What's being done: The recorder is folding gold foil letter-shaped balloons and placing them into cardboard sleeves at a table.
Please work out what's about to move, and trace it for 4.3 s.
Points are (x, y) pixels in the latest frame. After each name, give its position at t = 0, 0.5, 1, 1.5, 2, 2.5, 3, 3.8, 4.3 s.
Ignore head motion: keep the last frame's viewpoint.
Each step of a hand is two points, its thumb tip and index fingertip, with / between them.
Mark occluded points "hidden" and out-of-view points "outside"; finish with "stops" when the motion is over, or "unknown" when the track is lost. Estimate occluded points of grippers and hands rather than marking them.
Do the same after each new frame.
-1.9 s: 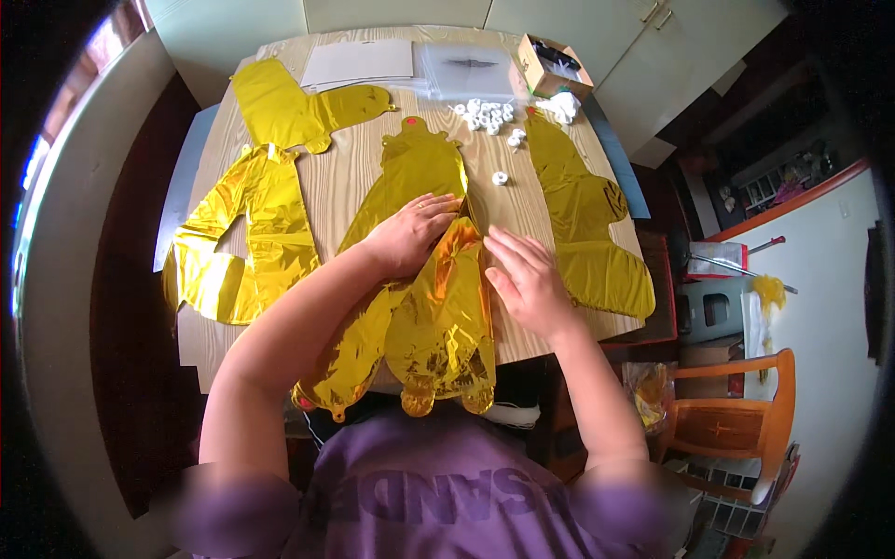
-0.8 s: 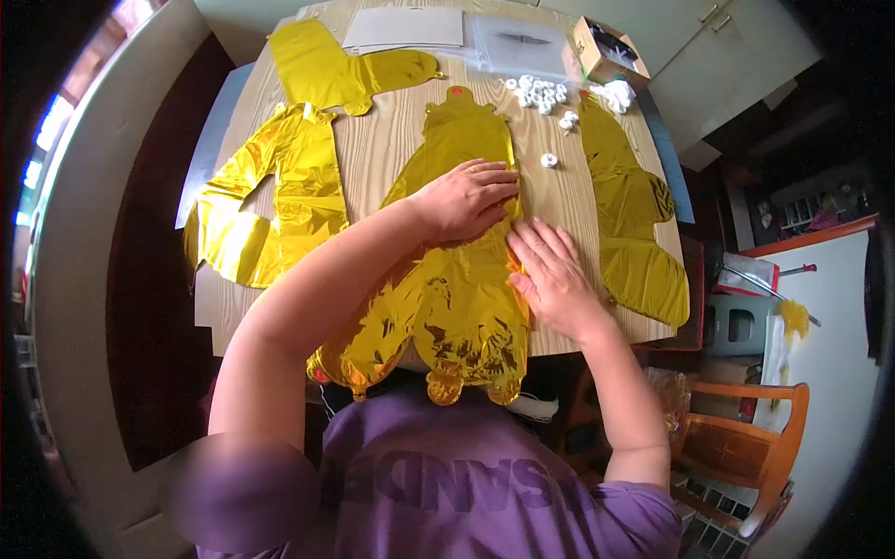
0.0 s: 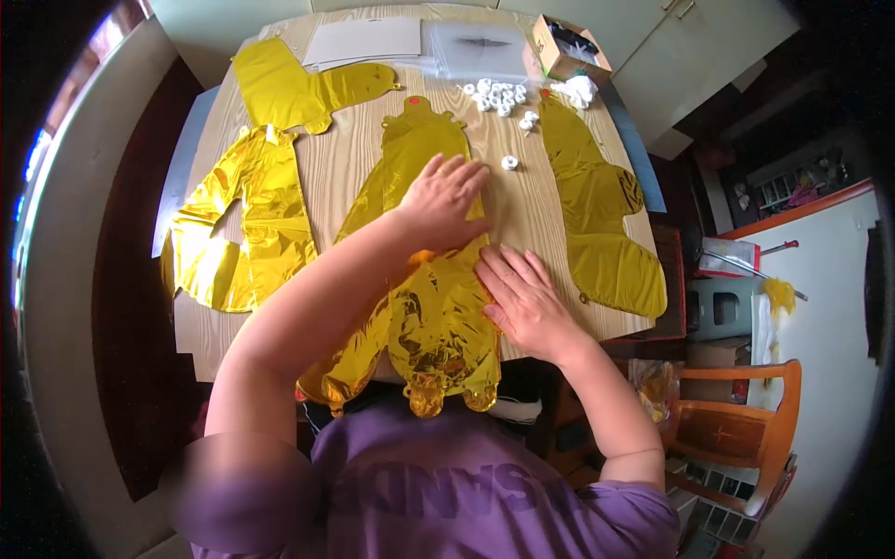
stack of gold foil letter balloons: (431, 257) (426, 244) (415, 247) (427, 249) (434, 241) stops
left hand: (487, 225)/(485, 166) (460, 140)/(432, 93) (348, 308)/(307, 229) (408, 277)/(397, 205) (399, 292)/(409, 262) (397, 290)/(404, 259) (406, 297)/(412, 256) (391, 309)/(399, 256) (413, 305)/(414, 263)
right hand: (488, 307)/(481, 264) (488, 306)/(482, 264) (478, 308)/(470, 260) (479, 311)/(469, 266) (501, 296)/(473, 267) (473, 335)/(464, 314) (411, 383)/(400, 352) (454, 334)/(450, 296) (479, 311)/(471, 269)

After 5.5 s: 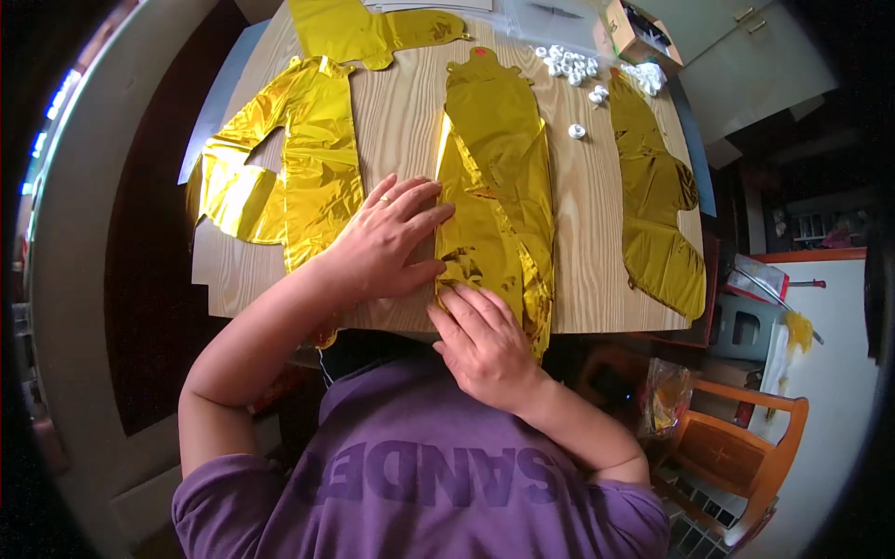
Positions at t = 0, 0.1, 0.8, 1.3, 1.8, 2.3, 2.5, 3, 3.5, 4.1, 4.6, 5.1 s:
left hand: (434, 267)/(452, 207) (432, 266)/(452, 207) (426, 267)/(446, 200) (448, 164)/(448, 121) (446, 223)/(449, 164) (439, 219)/(449, 163) (442, 224)/(455, 168) (444, 231)/(457, 169) (445, 249)/(460, 192) (449, 254)/(461, 189) (445, 258)/(455, 174) (463, 126)/(430, 58)
right hand: (443, 344)/(436, 305) (446, 339)/(441, 297) (436, 329)/(438, 284) (438, 330)/(437, 288) (522, 250)/(531, 208) (446, 315)/(442, 275) (447, 318)/(443, 278) (452, 310)/(452, 264) (534, 244)/(532, 212) (474, 290)/(475, 264) (442, 324)/(440, 286) (446, 323)/(441, 290)

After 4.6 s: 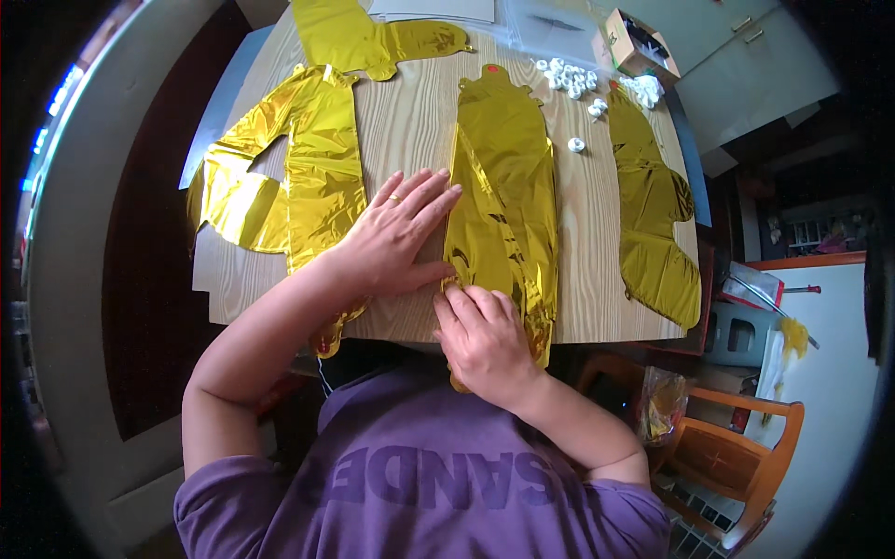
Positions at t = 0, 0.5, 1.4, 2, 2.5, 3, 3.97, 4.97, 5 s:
stack of gold foil letter balloons: (505, 212) (502, 211) (501, 210) (488, 211) (489, 206) (489, 208) (491, 214) (486, 207) (485, 206)
left hand: (446, 269)/(457, 187) (464, 139)/(432, 70) unknown
right hand: (443, 335)/(442, 298) (446, 334)/(442, 301) (551, 247)/(554, 215) (537, 241)/(539, 209) (540, 234)/(541, 201) unknown

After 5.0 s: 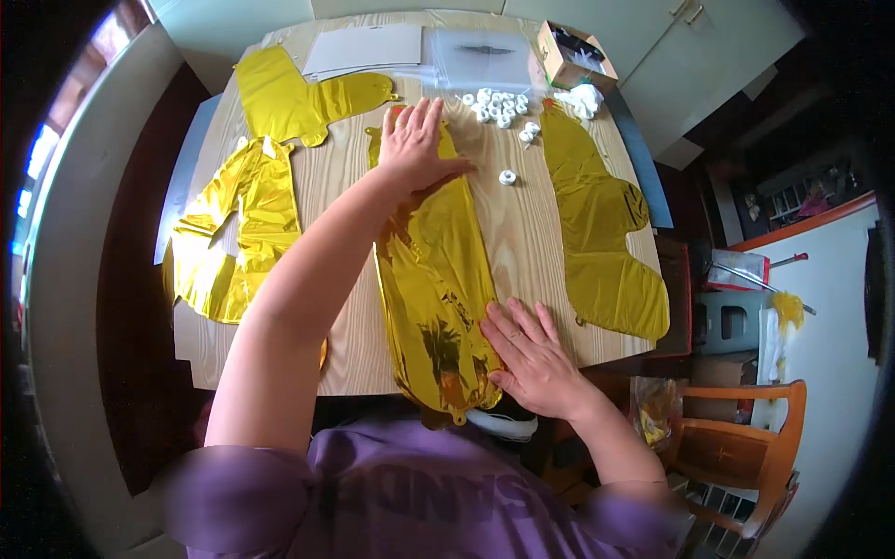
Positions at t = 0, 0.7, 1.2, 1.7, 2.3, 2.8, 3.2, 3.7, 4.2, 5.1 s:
stack of gold foil letter balloons: (432, 252) (434, 251) (437, 249) (439, 247) (442, 238) (444, 228) (444, 228) (444, 228) (444, 228) (440, 328)
printed FALL cardboard card: (365, 48) (365, 48) (365, 48) (365, 48) (365, 48) (365, 48) (361, 43) outside (396, 195) (437, 270)
left hand: (471, 169)/(435, 98) (397, 294)/(403, 231) (410, 312)/(412, 241) (420, 329)/(423, 248) (432, 334)/(438, 259) (436, 334)/(444, 262) (436, 332)/(442, 261) (439, 338)/(443, 261) (360, 235)/(375, 224) (389, 328)/(402, 299)
right hand: (490, 374)/(486, 321) (482, 345)/(478, 310) (482, 324)/(474, 291) (483, 325)/(473, 292) (413, 69)/(424, 60) (358, 72)/(376, 59) (361, 62)/(365, 66) outside (520, 222)/(507, 207) (480, 377)/(471, 364)

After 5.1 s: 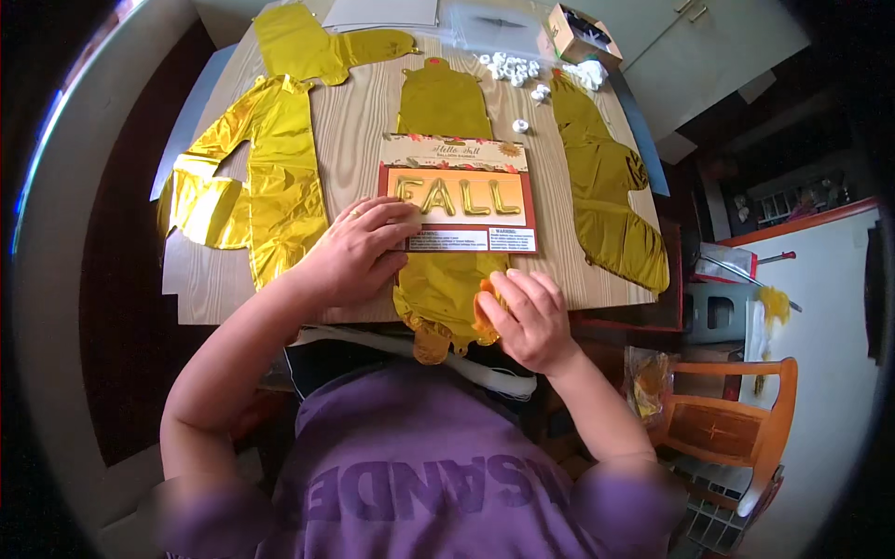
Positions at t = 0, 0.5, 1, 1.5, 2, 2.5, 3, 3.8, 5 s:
stack of gold foil letter balloons: (450, 263) (448, 319) (450, 321) (439, 171) (436, 173) (439, 191) (470, 228) (491, 238) (471, 236)
printed FALL cardboard card: (456, 193) (452, 246) (450, 247) (445, 245) (447, 246) (478, 250) (475, 259) (474, 280) (440, 251)
left hand: (400, 257)/(415, 226) (380, 330)/(419, 292) (396, 322)/(414, 297) (400, 310)/(389, 302) (388, 324)/(417, 287) (412, 309)/(423, 262) (449, 321)/(422, 241) (395, 285)/(395, 216) (407, 323)/(410, 261)
right hand: (493, 310)/(485, 294) (488, 369)/(483, 357) (511, 317)/(503, 300) (496, 299)/(515, 293) (501, 309)/(510, 290) (492, 304)/(496, 282) (533, 282)/(508, 257) (563, 334)/(540, 261) (516, 332)/(536, 292)

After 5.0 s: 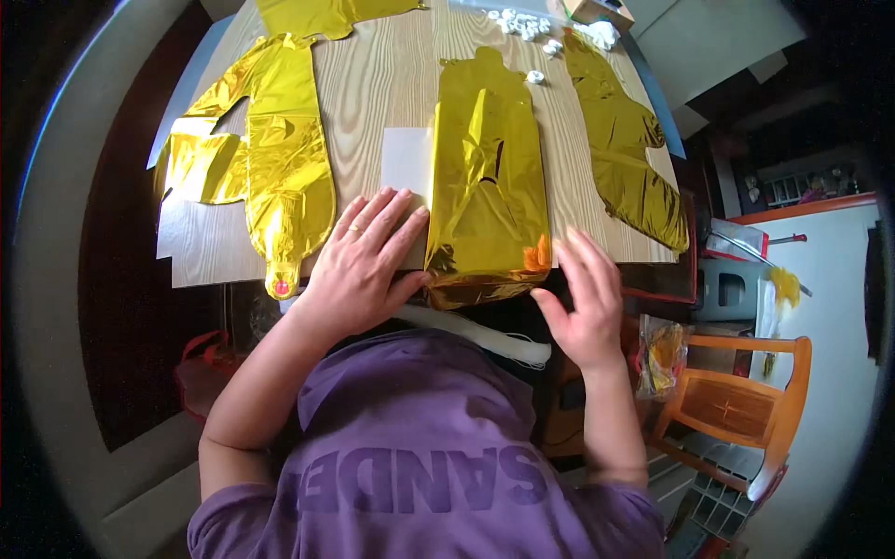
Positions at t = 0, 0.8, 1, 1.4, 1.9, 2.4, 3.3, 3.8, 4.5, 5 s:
stack of gold foil letter balloons: (487, 184) (460, 174) (461, 172) (460, 176) (463, 176) (465, 144) (462, 148) (461, 151) (457, 147) (460, 141)
printed FALL cardboard card: (454, 198) (454, 200) (456, 198) (458, 202) (458, 201) (455, 146) (463, 176) stops
left hand: (418, 276)/(422, 208) (424, 295)/(428, 248) (422, 290)/(428, 251) (409, 285)/(423, 257) (407, 282)/(421, 263) (382, 192)/(402, 164) (389, 264)/(415, 231) (438, 174)/(453, 111) (467, 114)/(484, 73) (484, 278)/(474, 196)
right hand: (536, 287)/(558, 243) (510, 274)/(500, 229) (511, 272)/(499, 229) (512, 272)/(499, 235) (517, 268)/(502, 241) (567, 212)/(564, 179) (447, 292)/(426, 238) (458, 288)/(408, 247) (444, 286)/(405, 243) (528, 131)/(535, 114)

